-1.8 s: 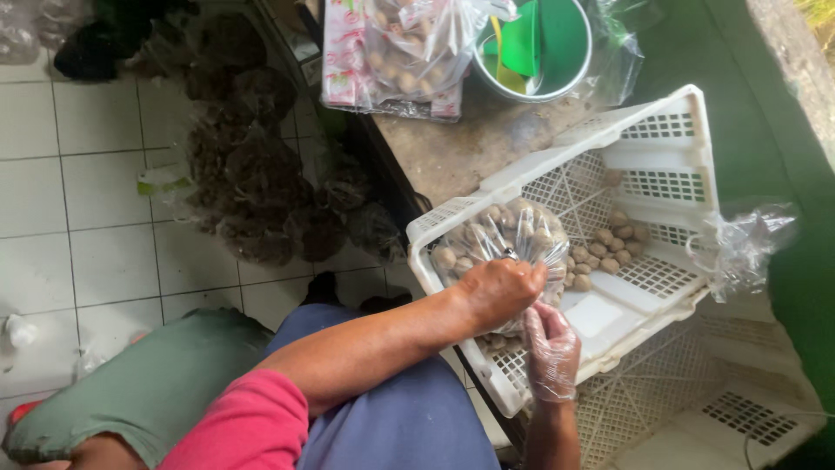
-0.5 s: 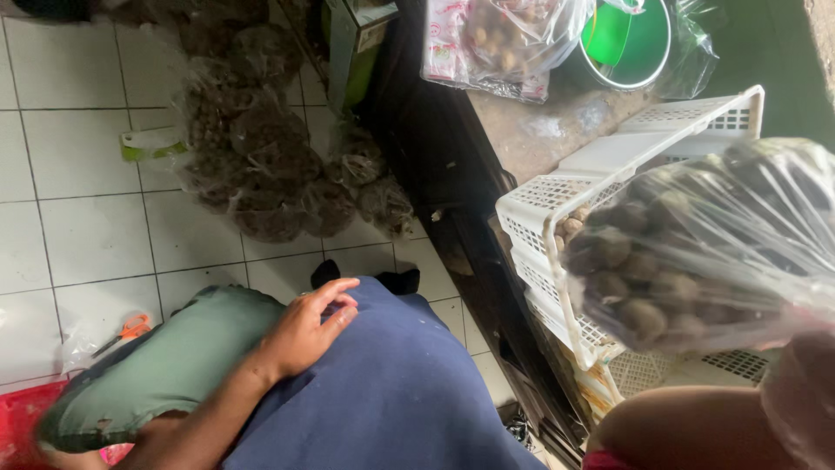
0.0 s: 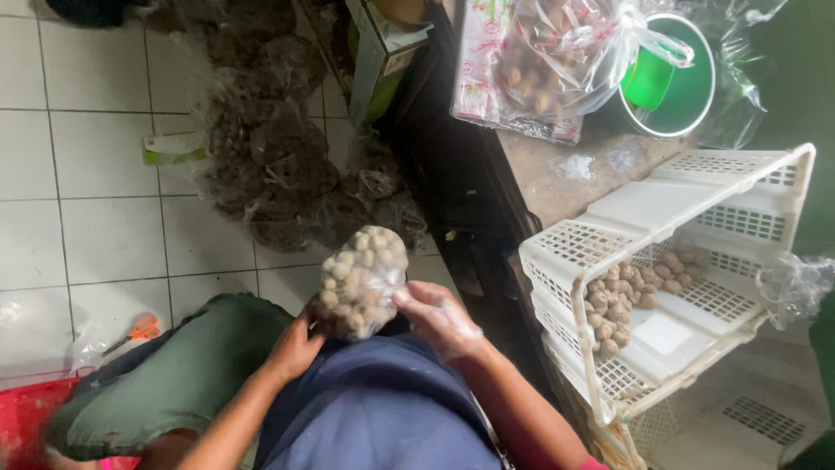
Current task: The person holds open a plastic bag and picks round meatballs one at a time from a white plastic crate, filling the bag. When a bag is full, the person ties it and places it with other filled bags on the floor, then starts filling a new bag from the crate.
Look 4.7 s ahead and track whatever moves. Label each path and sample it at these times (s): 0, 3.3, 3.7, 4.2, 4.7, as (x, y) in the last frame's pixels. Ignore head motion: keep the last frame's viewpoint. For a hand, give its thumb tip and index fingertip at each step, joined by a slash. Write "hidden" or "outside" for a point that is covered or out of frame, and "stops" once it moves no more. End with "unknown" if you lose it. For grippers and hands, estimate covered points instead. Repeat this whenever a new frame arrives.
clear plastic bag filled with meatballs: (361, 282) (383, 194) (386, 196) (418, 209) (418, 209)
left hand: (339, 317)/(330, 278) (337, 346)/(317, 323) (342, 332)/(323, 308) (454, 182)/(481, 137) (704, 291)/(781, 241)
right hand: (397, 295)/(394, 303) (418, 176)/(414, 181) (410, 205)/(418, 208) (408, 283)/(410, 256) (794, 445)/outside

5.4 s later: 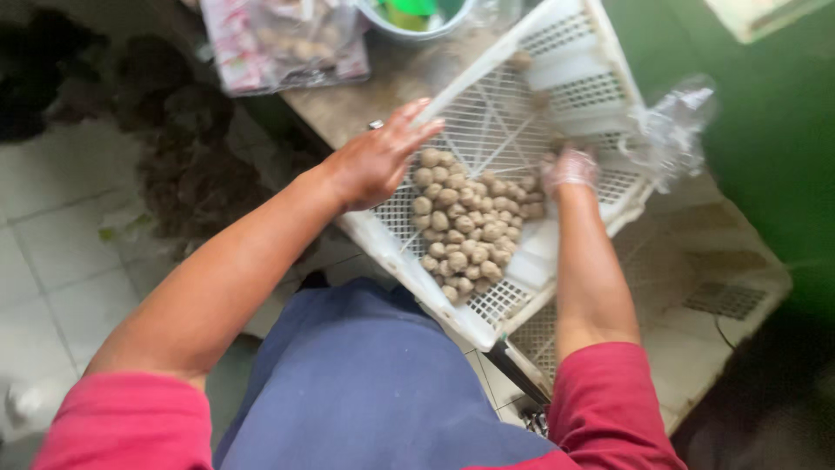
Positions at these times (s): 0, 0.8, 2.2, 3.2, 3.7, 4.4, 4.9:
empty clear plastic bag: (672, 133) (672, 133) (672, 133) (672, 133) (672, 133) (678, 120) (515, 193)
white plastic crate with meatballs: (502, 176) (524, 180) (504, 173) stops
left hand: (407, 154)/(443, 117) (448, 165)/(470, 129) (416, 145)/(423, 95) (279, 296)/(285, 295) (355, 209)/(353, 177) (404, 184)/(401, 151) (435, 204)/(433, 144)
right hand: (534, 157)/(561, 136) (483, 199)/(519, 184) (439, 247)/(437, 207) (480, 296)/(483, 275) (498, 272)/(509, 260) (659, 159)/(684, 135) (579, 229)/(575, 217)

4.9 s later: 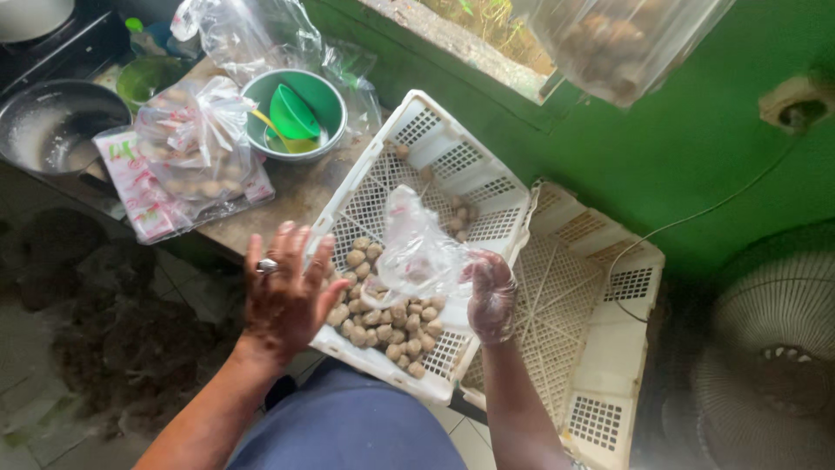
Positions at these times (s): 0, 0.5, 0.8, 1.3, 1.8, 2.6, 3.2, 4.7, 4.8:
empty clear plastic bag: (417, 255) (392, 305) (381, 289) (383, 289) (379, 285) (370, 226) (374, 242) (381, 225) (383, 218)
left hand: (348, 284)/(329, 237) (347, 283)/(387, 237) (351, 330)/(353, 323) (342, 329)/(341, 321) (342, 330)/(339, 319) (360, 296)/(360, 289) (327, 292)/(334, 278) outside outside
right hand: (478, 268)/(473, 259) (416, 308)/(412, 297) (432, 295)/(432, 270) (433, 202)/(424, 174) (438, 223)/(426, 190) (427, 305)/(425, 287) (372, 260)/(374, 214) (339, 220)/(337, 210) (342, 220)/(343, 210)

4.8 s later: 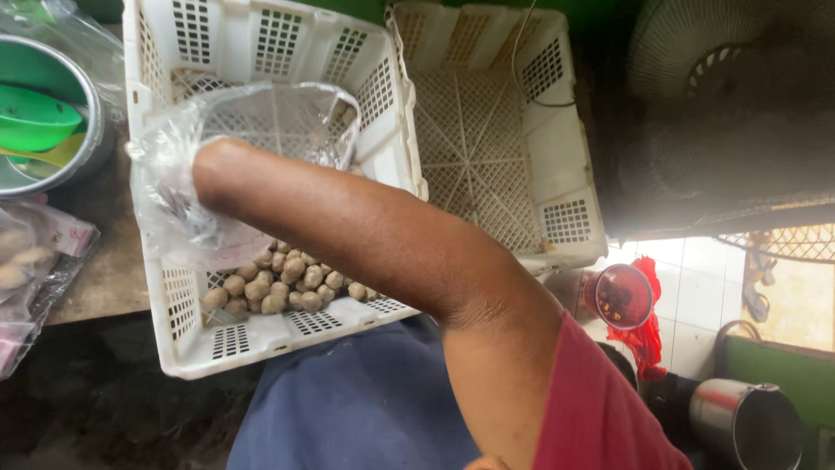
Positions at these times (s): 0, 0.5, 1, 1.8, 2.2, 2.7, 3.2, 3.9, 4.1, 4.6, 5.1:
empty clear plastic bag: (235, 163) (235, 159) (254, 154) (254, 170) (255, 179) (256, 164) (264, 150) (327, 156) outside outside (337, 3)
white plastic crate with meatballs: (271, 176) (271, 176) (271, 176) (271, 176) (271, 176) (271, 176) (271, 176) (261, 162) (258, 168) (241, 172) (238, 165)
left hand: outside outside/(492, 442) (265, 213)/(211, 174) (257, 234)/(215, 185) (246, 235)/(244, 228) (270, 220)/(231, 202) (247, 213)/(244, 183) (283, 274)/(277, 235) (252, 309)/(239, 278) (252, 289)/(229, 279) (249, 273)/(216, 265)
right hand: (188, 197)/(183, 184) (209, 193)/(209, 181) (248, 202)/(249, 189) (366, 209)/(365, 188) (357, 217)/(353, 197) (348, 227)/(345, 204) (348, 228)/(344, 202) (371, 164)/(342, 134) (388, 14)/outside (344, 4)/outside (340, 35)/outside

